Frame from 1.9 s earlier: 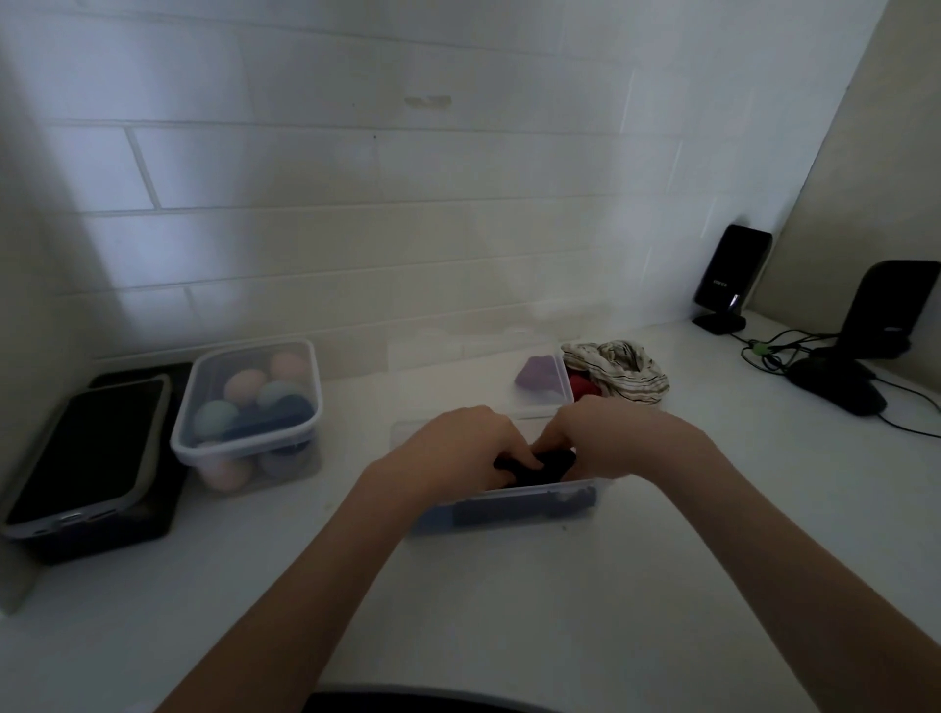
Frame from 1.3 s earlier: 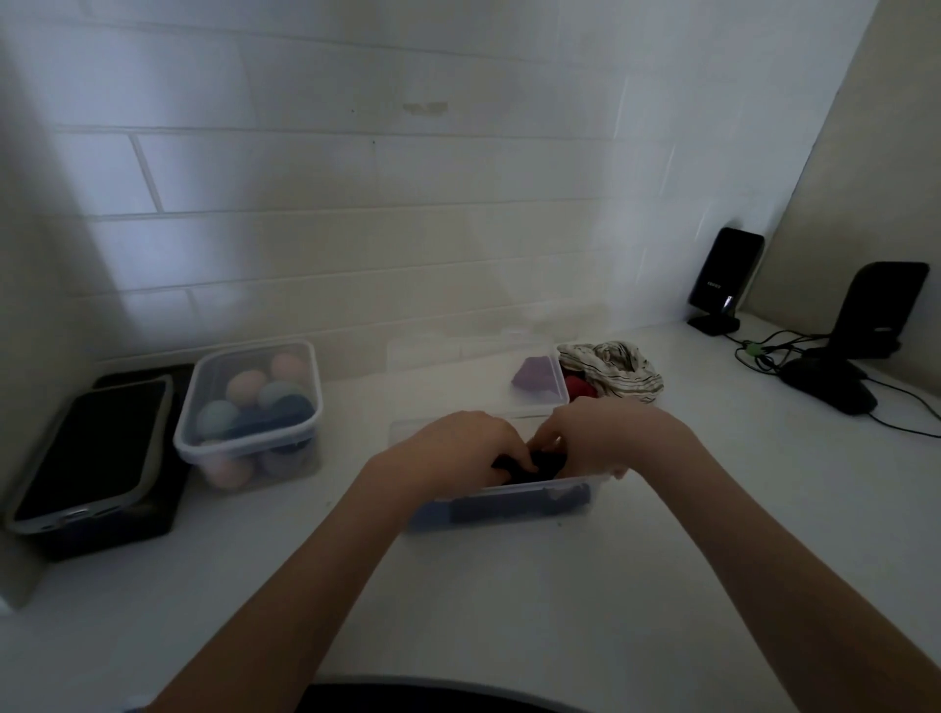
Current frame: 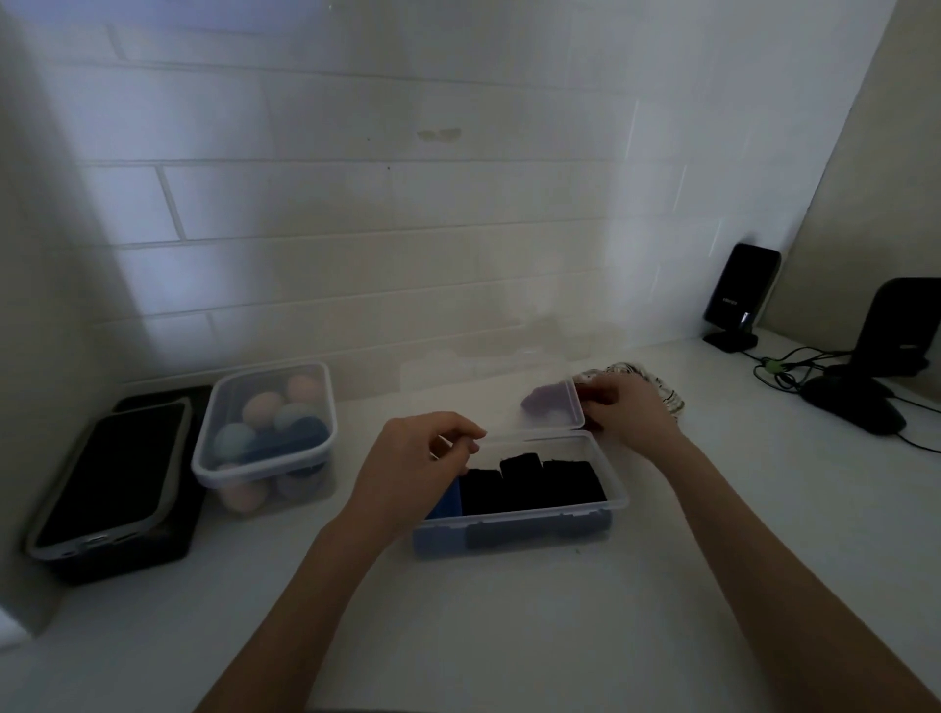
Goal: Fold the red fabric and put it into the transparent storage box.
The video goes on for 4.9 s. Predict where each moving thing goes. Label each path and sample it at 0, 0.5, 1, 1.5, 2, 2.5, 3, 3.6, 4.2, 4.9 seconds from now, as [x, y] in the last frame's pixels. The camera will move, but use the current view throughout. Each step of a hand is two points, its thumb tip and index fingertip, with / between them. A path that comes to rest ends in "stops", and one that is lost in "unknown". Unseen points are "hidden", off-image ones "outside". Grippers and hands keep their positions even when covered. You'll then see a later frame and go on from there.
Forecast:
red fabric scrunchie: [565, 400] [538, 369] [485, 414] [462, 408] [480, 402] [464, 411] [454, 422] [456, 476] [457, 504] [462, 510]
left hand: [464, 436]/[488, 433] [518, 407]/[503, 370] [442, 364]/[438, 375] [419, 336]/[439, 326] [481, 391]/[487, 357] [466, 413]/[467, 382] [463, 454]/[484, 397] [436, 477]/[466, 436] [425, 497]/[435, 486] [412, 489]/[422, 492]
right hand: [582, 402]/[572, 398] [547, 336]/[538, 332] [520, 363]/[510, 356] [461, 445]/[468, 379] [485, 404]/[478, 372] [477, 401]/[507, 362] [454, 420]/[463, 361] [467, 458]/[446, 435] [452, 514]/[440, 480] [463, 512]/[431, 482]

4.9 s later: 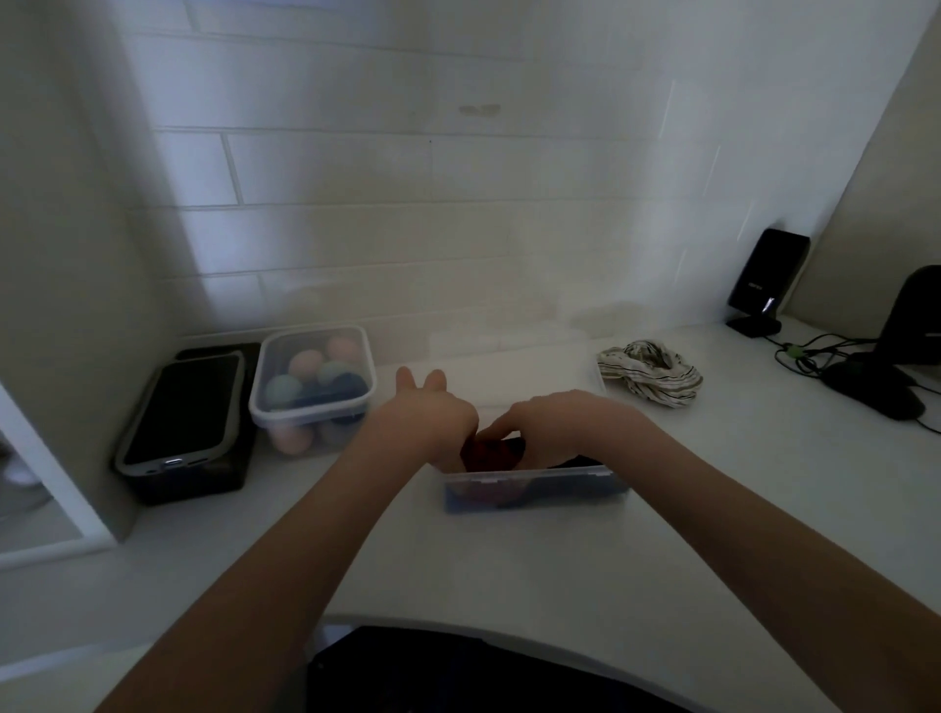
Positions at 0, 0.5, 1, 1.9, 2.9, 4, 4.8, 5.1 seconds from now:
red fabric scrunchie: [490, 460] [483, 454] [506, 476] stops
black fabric band: [548, 442] [548, 442] [541, 446] [553, 393] [556, 380] [539, 383] [556, 380] [545, 375]
left hand: [444, 441]/[451, 446] [455, 466]/[459, 436] [519, 429]/[532, 425] [502, 420]/[514, 417] [530, 347]/[562, 377] [536, 346]/[551, 349] [542, 394]/[576, 373] [554, 394]/[557, 379]
right hand: [490, 463]/[460, 437] [542, 397]/[526, 387] [538, 449]/[536, 417] [565, 372]/[565, 362] [565, 344]/[565, 342] [551, 409]/[526, 369] [547, 362]/[564, 342] [555, 342]/[560, 348]

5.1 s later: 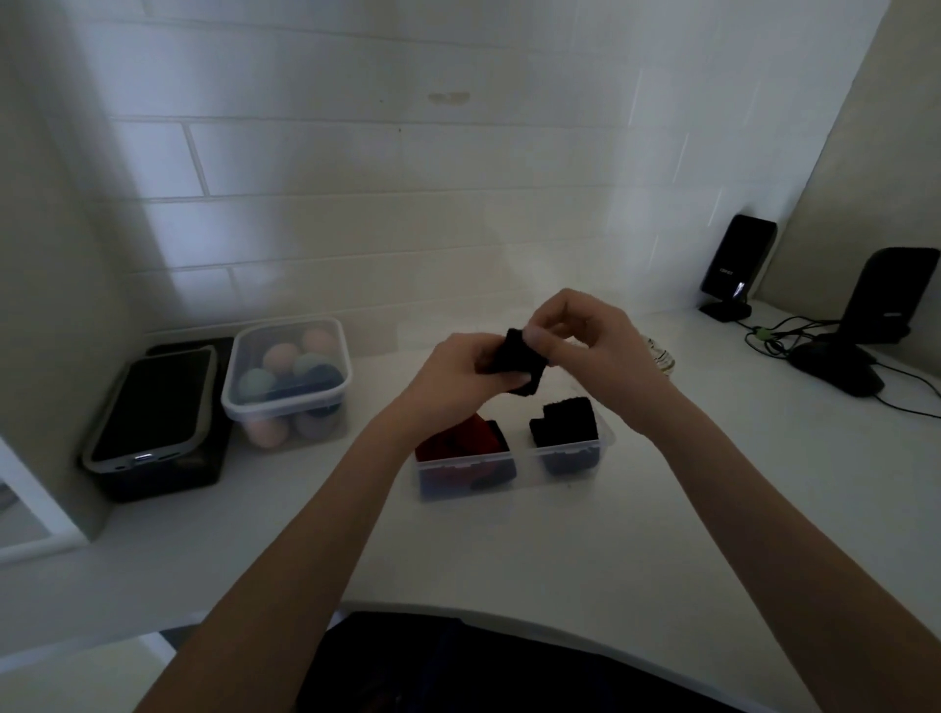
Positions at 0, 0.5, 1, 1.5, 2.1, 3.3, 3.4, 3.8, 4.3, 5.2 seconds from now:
black fabric band: [516, 360] [522, 399] [513, 434] [525, 428] [526, 430] [521, 439] [528, 438] stops
black fabric band: [566, 426] [566, 426] [566, 426] [566, 426] [564, 413] [576, 456] [579, 423] [583, 382] [557, 371] [574, 358]
left hand: [526, 379]/[529, 364] [515, 385]/[518, 367] [476, 412]/[517, 421] [518, 418]/[532, 411] [531, 444]/[548, 432] [524, 410]/[531, 424] [530, 438]/[513, 452] [540, 402]/[535, 411] [545, 355]/[549, 351] [582, 372]/[556, 329]
right hand: [524, 328]/[530, 333] [517, 360]/[505, 355] [517, 421]/[525, 416] [533, 400]/[530, 404] [543, 411]/[538, 405] [533, 440]/[540, 452] [548, 439]/[538, 443] [574, 349]/[568, 346] [571, 323]/[561, 334] [572, 338]/[561, 318]

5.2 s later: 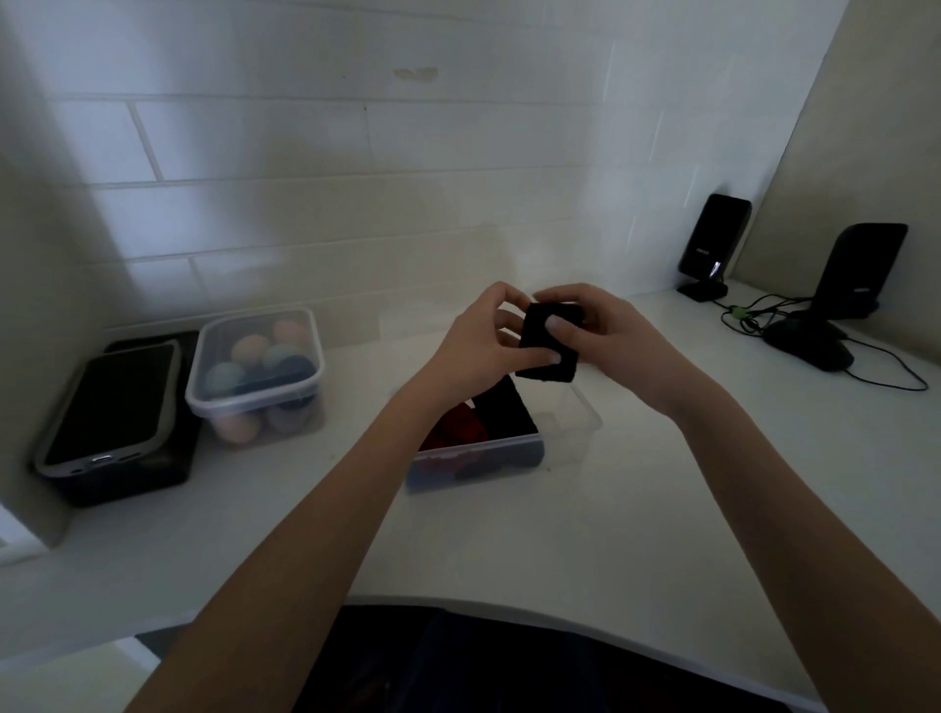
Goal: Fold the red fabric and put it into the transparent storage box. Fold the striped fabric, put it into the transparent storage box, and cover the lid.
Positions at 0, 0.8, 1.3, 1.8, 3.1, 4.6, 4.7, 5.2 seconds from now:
black fabric band: [506, 415] [506, 415] [506, 415] [523, 415] [527, 385] [506, 419] stops
black fabric band: [550, 341] [543, 396] [544, 410] [558, 415] stops
left hand: [558, 355]/[532, 312] [510, 396]/[535, 377] [534, 402]/[525, 388] [517, 408]/[507, 390] [520, 407]/[519, 377] [464, 413]/[478, 380] [466, 392]/[475, 374] [460, 378]/[469, 373]
right hand: [548, 321]/[537, 301] [561, 408]/[559, 401] [559, 417]/[535, 397] [529, 393]/[509, 393] [535, 399]/[534, 378] [574, 369]/[556, 357] [587, 337]/[571, 330] [574, 368]/[586, 370]

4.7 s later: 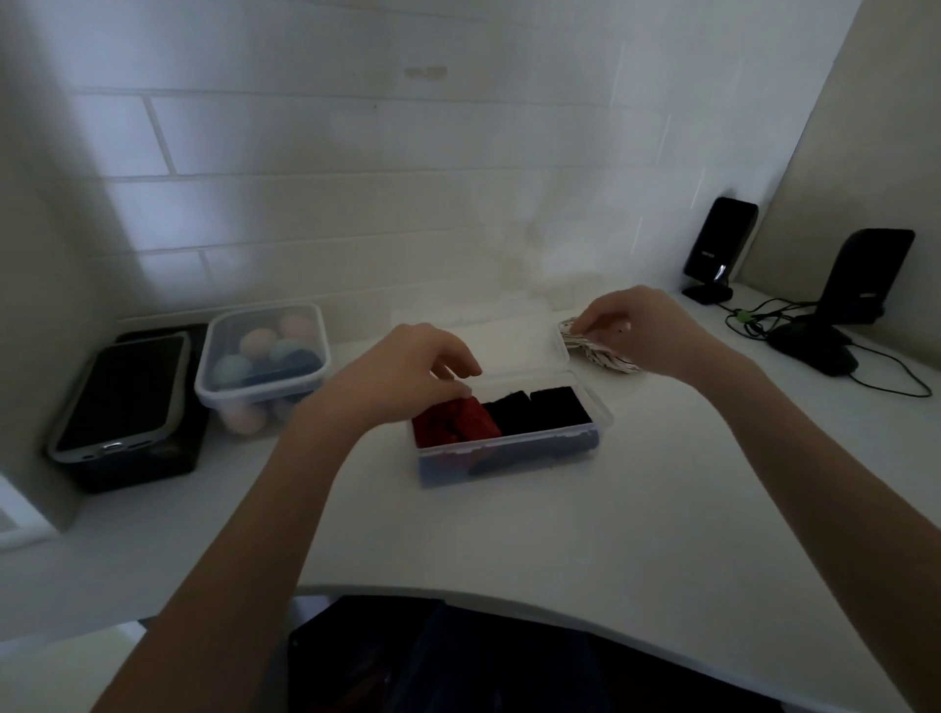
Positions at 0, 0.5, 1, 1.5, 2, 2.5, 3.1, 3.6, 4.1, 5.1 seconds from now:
striped fabric scrunchie: [600, 344] [597, 340] [579, 283] [508, 334] [470, 333] [502, 333] [533, 345] [539, 398] [540, 407] [564, 412]
left hand: [471, 388]/[480, 371] [464, 375]/[473, 370] [544, 339]/[508, 283] [438, 286]/[481, 298] [476, 313]/[481, 285] [498, 374]/[495, 347] [490, 373]/[508, 313] [497, 420]/[519, 373] [499, 413]/[498, 391] [530, 419]/[531, 407]
right hand: [591, 336]/[575, 329] [577, 367]/[589, 370] [593, 233]/[566, 259] [563, 306]/[567, 308] [491, 368]/[501, 368] [532, 332]/[533, 298] [579, 345]/[554, 311] [558, 407]/[538, 370] [570, 417]/[545, 388] [573, 408]/[537, 382]

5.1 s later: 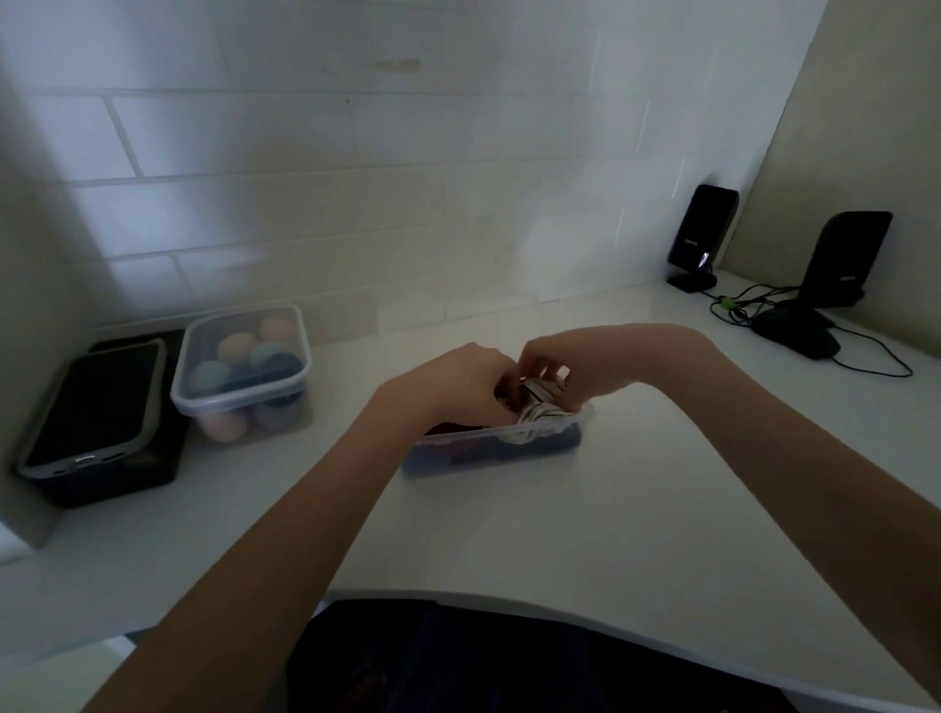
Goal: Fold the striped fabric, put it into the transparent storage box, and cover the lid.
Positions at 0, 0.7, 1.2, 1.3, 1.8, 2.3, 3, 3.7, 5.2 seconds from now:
striped fabric scrunchie: [537, 409] [524, 411] [535, 411] [538, 410] [534, 416] [538, 420] [525, 414] [528, 417] [512, 398]
transparent storage box lid: [462, 323] [462, 323] [462, 323] [462, 323] [462, 323] [462, 323] [462, 323] [462, 323] [483, 398]
left hand: [516, 415]/[517, 402] [497, 416]/[514, 388] [536, 405]/[535, 390] [538, 407]/[526, 389] [556, 408]/[548, 400] [521, 425]/[534, 428] [495, 419]/[508, 396] [499, 422]/[510, 390] [413, 356]/[431, 375]
right hand: [558, 402]/[522, 377] [554, 412]/[526, 386] [567, 408]/[538, 395] [573, 411]/[539, 400] [554, 410]/[534, 396] [558, 379]/[538, 396] [548, 392]/[537, 385] [544, 393]/[523, 371] [530, 381]/[528, 369]

